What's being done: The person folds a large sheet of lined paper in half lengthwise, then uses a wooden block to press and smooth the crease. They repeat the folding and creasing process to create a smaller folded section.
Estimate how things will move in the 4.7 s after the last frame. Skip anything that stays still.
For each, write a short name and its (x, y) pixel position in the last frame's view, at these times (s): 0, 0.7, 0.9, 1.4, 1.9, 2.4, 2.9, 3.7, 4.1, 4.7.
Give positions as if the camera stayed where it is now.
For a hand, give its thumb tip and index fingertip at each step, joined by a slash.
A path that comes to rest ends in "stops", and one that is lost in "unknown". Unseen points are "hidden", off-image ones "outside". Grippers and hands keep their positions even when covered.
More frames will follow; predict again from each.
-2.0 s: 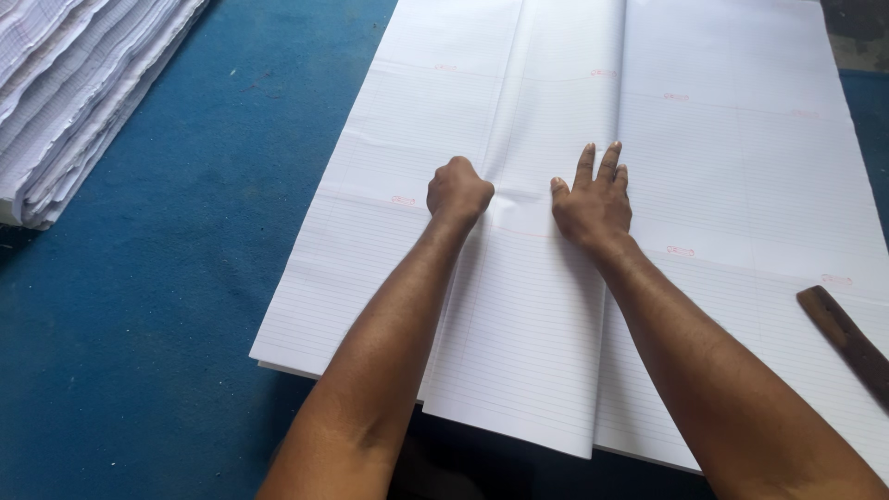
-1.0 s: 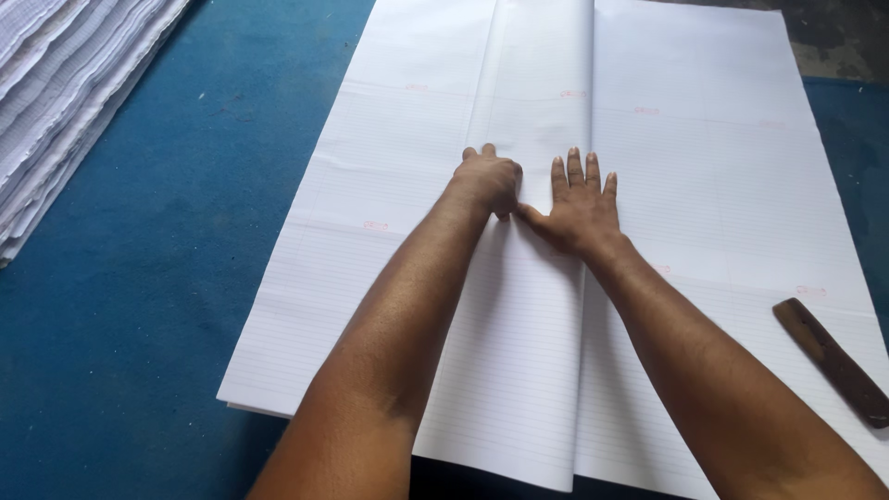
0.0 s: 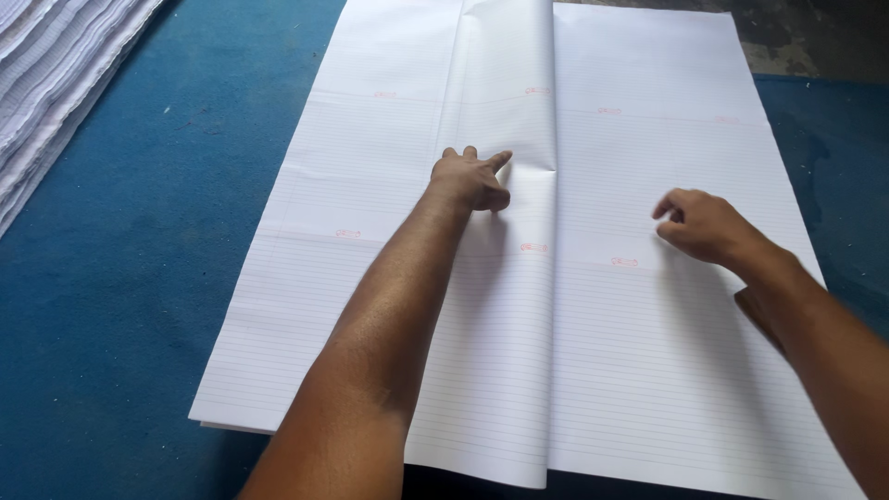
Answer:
flat dark wooden block: (767, 326) (797, 347) (775, 318) (680, 234) (532, 165) (524, 185) (526, 182) (521, 132) (524, 119) (529, 84)
left hand: (485, 204)/(506, 153) (490, 209)/(506, 164) (488, 209)/(506, 163) (483, 203)/(502, 154) (479, 205)/(498, 157) (482, 223)/(489, 173) (480, 224)/(494, 149) (478, 223)/(487, 151) (476, 227)/(479, 147) (481, 207)/(482, 137)
right hand: (663, 232)/(661, 217) (775, 343)/(788, 314) (748, 312)/(765, 294) (659, 229)/(664, 220) (545, 181)/(532, 155) (536, 200)/(529, 180) (538, 204)/(526, 181) (535, 158)/(524, 136) (536, 148)/(527, 125) (539, 115)/(534, 94)

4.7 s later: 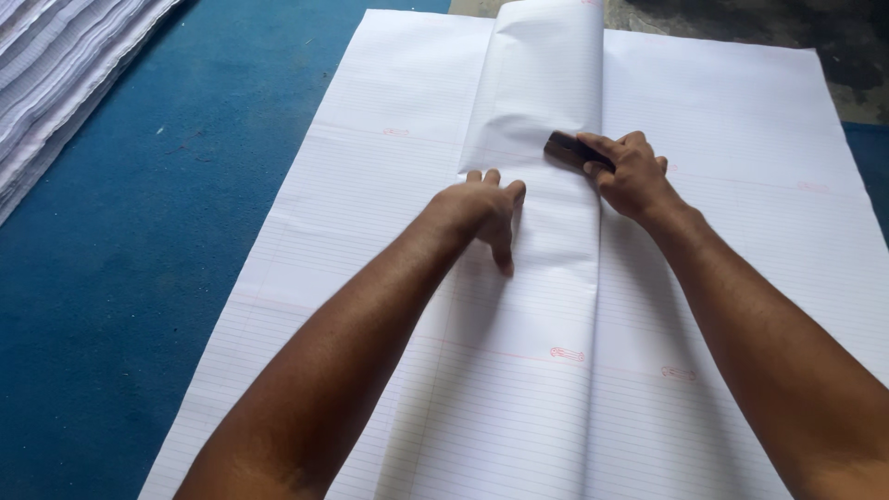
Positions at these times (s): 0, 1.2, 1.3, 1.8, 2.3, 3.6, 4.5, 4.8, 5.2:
folded lined paper sheets: (522, 281) (526, 246) (525, 245) (522, 233) (522, 221) (519, 233) (509, 258) stops
flat dark wooden block: (590, 158) (593, 112) (592, 110) (590, 98) (592, 77) (588, 93) (580, 140) (579, 166) (584, 198)
left hand: (509, 276)/(516, 189) (504, 257)/(516, 171) (502, 260)/(516, 173) (497, 262)/(513, 177) (493, 266)/(514, 178) (491, 262)/(511, 172) (489, 248)/(500, 178) (487, 254)/(500, 191) (493, 242)/(508, 199)
right hand: (584, 168)/(579, 142) (589, 121)/(587, 98) (588, 119)/(586, 95) (586, 109)/(582, 85) (585, 85)/(588, 62) (583, 103)/(583, 81) (575, 151)/(570, 127) (576, 176)/(570, 151) (578, 207)/(572, 181)

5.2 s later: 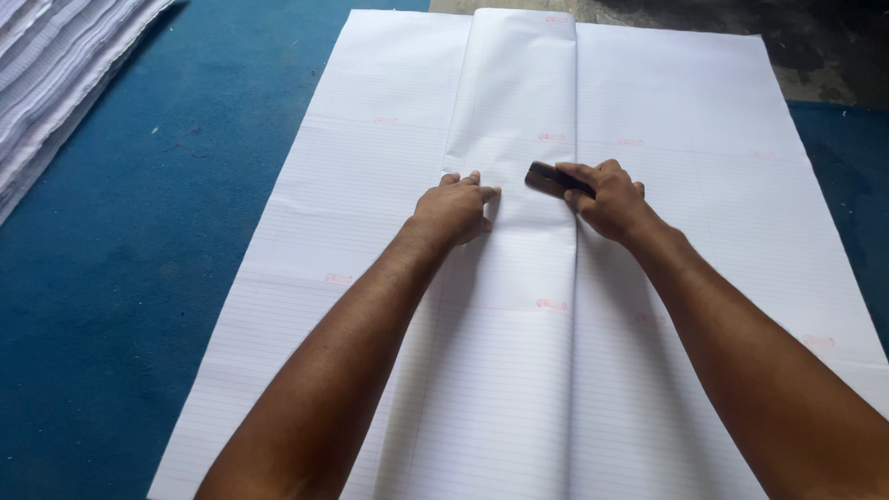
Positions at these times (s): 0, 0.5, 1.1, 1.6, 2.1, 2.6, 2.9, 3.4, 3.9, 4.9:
flat dark wooden block: (569, 186) (564, 223) (562, 225) (558, 226) (555, 240) (558, 264) (560, 276) (559, 293) (558, 322) (564, 332)
left hand: (485, 232)/(498, 190) (489, 228)/(499, 193) (482, 262)/(491, 237) (483, 315)/(484, 265) (481, 314)/(481, 259) unknown
right hand: (564, 195)/(558, 171) (559, 235)/(553, 210) (559, 236)/(552, 212) (554, 237)/(548, 212) (555, 252)/(546, 226) (558, 277)/(547, 247) (559, 290)/(548, 262) (557, 306)/(546, 276) (559, 336)/(544, 304) (564, 346)/(548, 312)

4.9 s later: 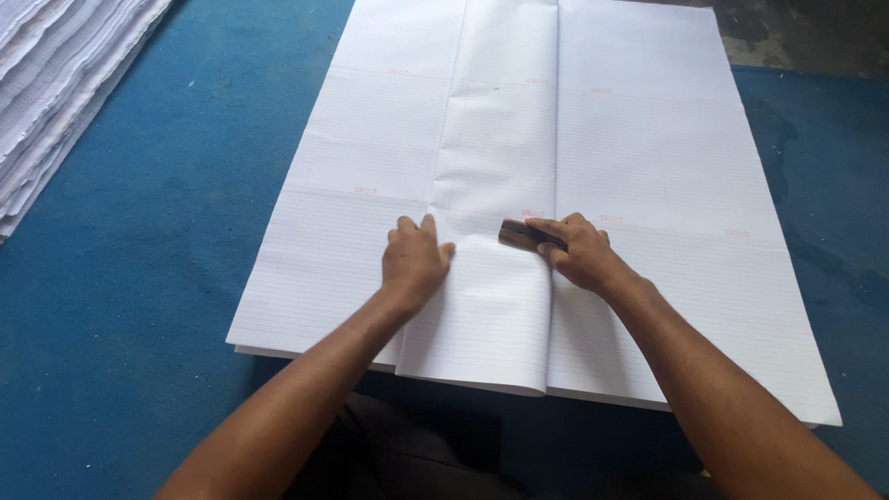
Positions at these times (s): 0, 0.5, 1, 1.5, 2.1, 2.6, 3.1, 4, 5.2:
flat dark wooden block: (540, 240) (538, 238) (538, 235) (537, 246) (534, 269) (532, 284) (529, 312) (533, 379) (638, 335)
left hand: (453, 248)/(425, 221) (438, 264)/(415, 266) (424, 260)/(410, 270) (426, 255)/(410, 255) (426, 258)/(407, 251) (426, 255)/(407, 250) (426, 252)/(408, 247) (430, 253)/(411, 253) (546, 274)/(532, 244)
right hand: (540, 250)/(528, 227) (539, 250)/(527, 225) (538, 245)/(527, 223) (535, 254)/(526, 232) (532, 279)/(526, 253) (529, 291)/(523, 266) (528, 320)/(519, 294) (535, 389)/(510, 357) (627, 339)/(634, 316)

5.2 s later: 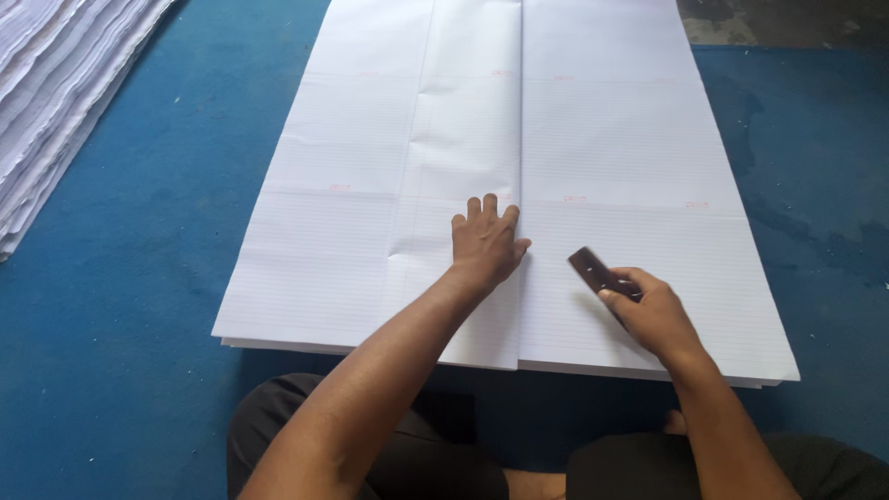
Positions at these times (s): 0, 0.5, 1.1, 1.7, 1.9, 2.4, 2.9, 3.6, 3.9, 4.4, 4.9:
folded lined paper sheets: (463, 167) (462, 167) (457, 168) (453, 161) (430, 154) (354, 165) (360, 181) (311, 191) (247, 202) (192, 240) (190, 258)
flat dark wooden block: (611, 290) (672, 279) (665, 278) (676, 264) stops
left hand: (524, 244)/(509, 218) (523, 232)/(508, 207) (510, 197)/(503, 184) (493, 125)/(498, 129) (454, 76)/(455, 84) (317, 70)/(321, 84) (302, 165)/(299, 170) (253, 169)/(243, 156) (185, 186)/(174, 173) (127, 230)/(111, 218) (126, 257)/(108, 247)
right hand: (603, 296)/(610, 276) (663, 289)/(685, 269) (644, 284)/(670, 262) (549, 217)/(567, 205) (473, 183)/(472, 202) (380, 163)/(381, 186) (371, 197)/(384, 203) (321, 202)/(345, 177) (256, 213)/(277, 183) (196, 245)/(225, 226) (207, 285)/(235, 267)

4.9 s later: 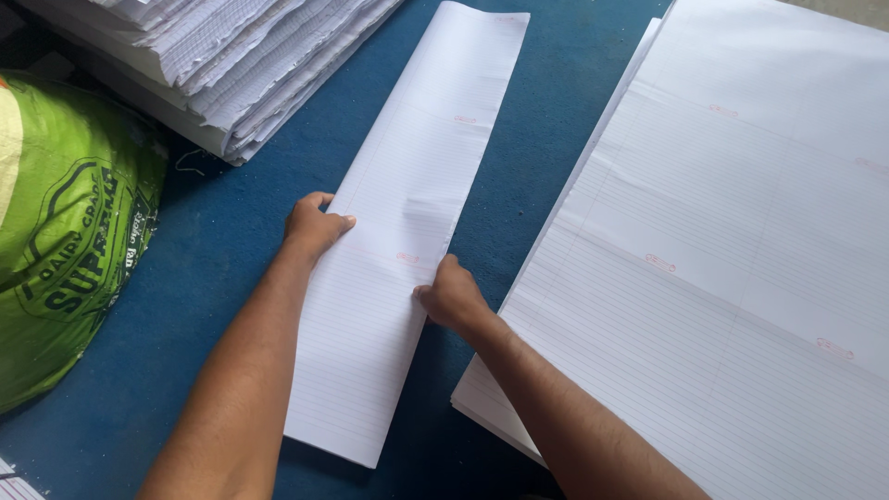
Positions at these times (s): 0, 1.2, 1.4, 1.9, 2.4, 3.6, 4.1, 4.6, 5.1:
folded lined paper sheets: (394, 236) (404, 206) stops
left hand: (351, 221)/(335, 201) (692, 245)/(700, 232) (815, 303)/(816, 280) outside outside outside outside outside outside
right hand: (417, 288)/(444, 274) (703, 302)/(724, 276) (800, 346)/(814, 328) outside outside outside outside outside outside

